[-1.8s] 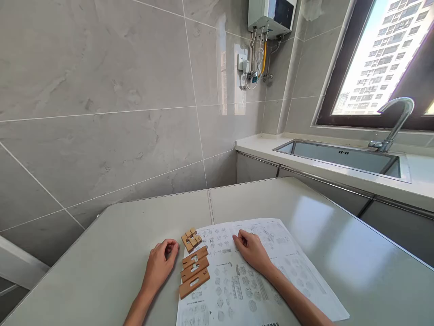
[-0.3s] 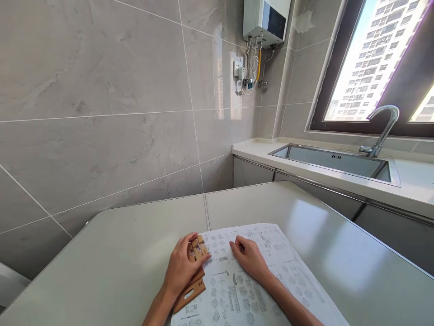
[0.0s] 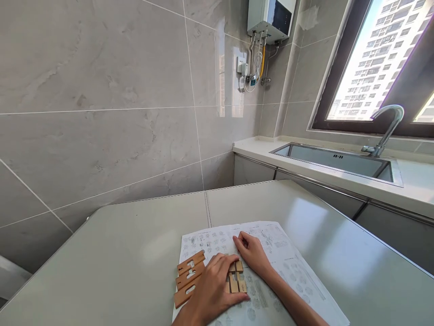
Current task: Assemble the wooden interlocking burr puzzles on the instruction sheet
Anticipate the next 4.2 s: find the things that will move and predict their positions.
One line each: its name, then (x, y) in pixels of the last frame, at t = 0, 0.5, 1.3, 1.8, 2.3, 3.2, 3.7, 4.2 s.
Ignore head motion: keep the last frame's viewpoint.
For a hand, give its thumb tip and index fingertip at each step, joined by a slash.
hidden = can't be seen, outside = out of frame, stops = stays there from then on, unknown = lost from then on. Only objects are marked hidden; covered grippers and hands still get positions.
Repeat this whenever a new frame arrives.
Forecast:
small notched wooden bar: (232, 279) (229, 283) (225, 263) (220, 257) (218, 256) (224, 263) (218, 254) (216, 253)
small notched wooden bar: (241, 276) (245, 284) (248, 288) (241, 260) (220, 253) (221, 256) (216, 248) (213, 247)
left hand: (251, 306)/(242, 263) (240, 316)/(232, 271) (233, 283)/(227, 249) (228, 270)/(219, 242) (225, 265)/(215, 240) (227, 278)/(223, 246) (226, 265)/(217, 243) (224, 261)/(215, 241)
right hand: (234, 236)/(243, 248) (234, 239)/(244, 251) (248, 302)/(243, 292) (247, 262)/(245, 261) (226, 253)/(224, 247) (226, 253)/(226, 251) (229, 247)/(230, 252) (232, 263)/(229, 261)

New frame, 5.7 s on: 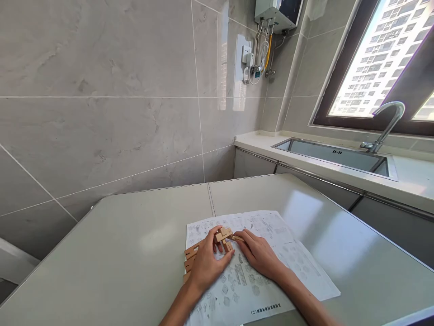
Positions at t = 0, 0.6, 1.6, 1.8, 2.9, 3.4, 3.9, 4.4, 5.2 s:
small notched wooden bar: (226, 244) (229, 248) (230, 248) (230, 249) (234, 242) (263, 217) (271, 216) stops
small notched wooden bar: (235, 237) (233, 241) (234, 244) (232, 245) (236, 240) (263, 220) (270, 220) stops
small notched wooden bar: (224, 235) (224, 238) (225, 240) (225, 242) (230, 240) (266, 218) (275, 217) stops
left hand: (232, 250)/(223, 227) (231, 254)/(229, 232) (235, 257)/(231, 233) (234, 256)/(233, 234) (235, 256)/(230, 227) (233, 254)/(236, 246) (240, 271)/(248, 274) (242, 278)/(248, 282) (243, 276)/(247, 280)
right hand: (239, 241)/(233, 238) (238, 245)/(232, 239) (238, 248)/(232, 241) (236, 250)/(231, 243) (240, 234)/(246, 250) (262, 219)/(267, 224) (268, 216)/(272, 219) (250, 223)/(256, 230) (249, 225)/(253, 230)

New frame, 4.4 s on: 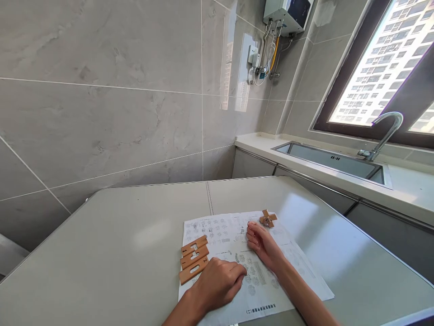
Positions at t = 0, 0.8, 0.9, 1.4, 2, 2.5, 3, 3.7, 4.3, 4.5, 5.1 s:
flat wooden slat with side notch: (194, 244) (194, 244) (194, 244) (194, 244) (194, 244) (194, 244) (218, 233) (214, 229) (221, 223) stops
flat wooden slat with side notch: (195, 256) (195, 256) (195, 256) (195, 256) (195, 256) (195, 256) (223, 239) (222, 242) stops
flat wooden slat with closed slot: (194, 270) (194, 270) (194, 270) (194, 270) (194, 270) (194, 270) (238, 229) (228, 233) (239, 195) (239, 197) (238, 192)
left hand: (239, 277)/(244, 282) (239, 276)/(243, 280) (239, 276)/(243, 280) (239, 276)/(243, 280) (229, 258)/(235, 260) (196, 275)/(192, 245) (220, 259)/(216, 235) (214, 229)/(210, 237) (217, 225)/(220, 235) (219, 228)/(221, 238) (219, 227)/(222, 238)
right hand: (249, 223)/(254, 230) (248, 224)/(251, 230) (248, 224)/(251, 230) (247, 224)/(252, 231) (243, 227)/(246, 233) (233, 238)/(237, 242) (231, 255)/(226, 250) (223, 268)/(226, 266) (235, 224)/(227, 222) (235, 228)/(226, 221) (233, 235)/(226, 215)

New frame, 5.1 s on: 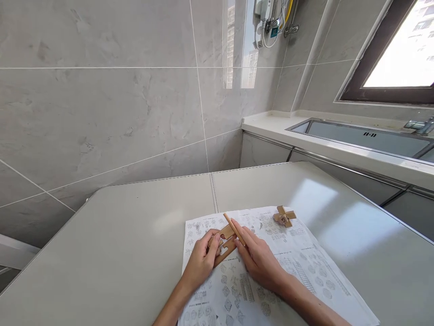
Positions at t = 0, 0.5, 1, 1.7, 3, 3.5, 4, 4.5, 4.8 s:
flat wooden slat with side notch: (224, 235) (223, 237) (223, 239) (224, 241) (227, 239) (216, 231) (216, 230) (220, 231) (217, 229)
flat wooden slat with side notch: (225, 253) (225, 253) (225, 253) (225, 253) (225, 253) (228, 251) (239, 233) (235, 233) (235, 234)
flat wooden slat with closed slot: (235, 229) (232, 224) (230, 224) (228, 224) (225, 230) (216, 222) stops
left hand: (221, 234)/(227, 245) (221, 234)/(227, 245) (220, 236)/(225, 249) (220, 236)/(224, 252) (228, 239)/(230, 255) (214, 229)/(220, 243) (214, 229)/(221, 242) (219, 232)/(226, 247) (218, 231)/(224, 243)
right hand: (239, 242)/(230, 218) (238, 243)/(231, 219) (239, 244)/(230, 220) (238, 246)/(228, 221) (238, 247)/(225, 226) (233, 264)/(227, 225) (237, 242)/(237, 221) (241, 238)/(234, 218) (237, 242)/(230, 221)

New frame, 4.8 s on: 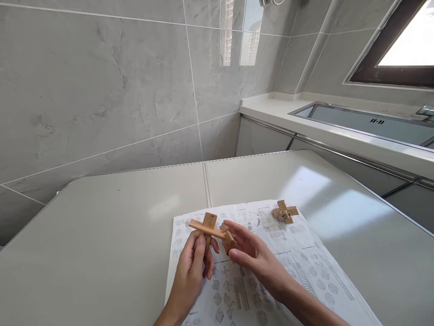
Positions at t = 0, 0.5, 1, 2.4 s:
flat wooden slat with side notch: (207, 229) (216, 237) (219, 241) (239, 215)
flat wooden slat with side notch: (228, 239) (228, 243) (232, 234) (243, 213)
flat wooden slat with closed slot: (207, 229) (214, 235) (223, 228) (235, 214)
left hand: (207, 236)/(214, 248) (218, 247)/(217, 240) (217, 253)/(220, 244) (203, 232)/(205, 229)
right hand: (230, 252)/(223, 222) (230, 255)/(220, 228) (235, 242)/(218, 231) (248, 218)/(249, 225)

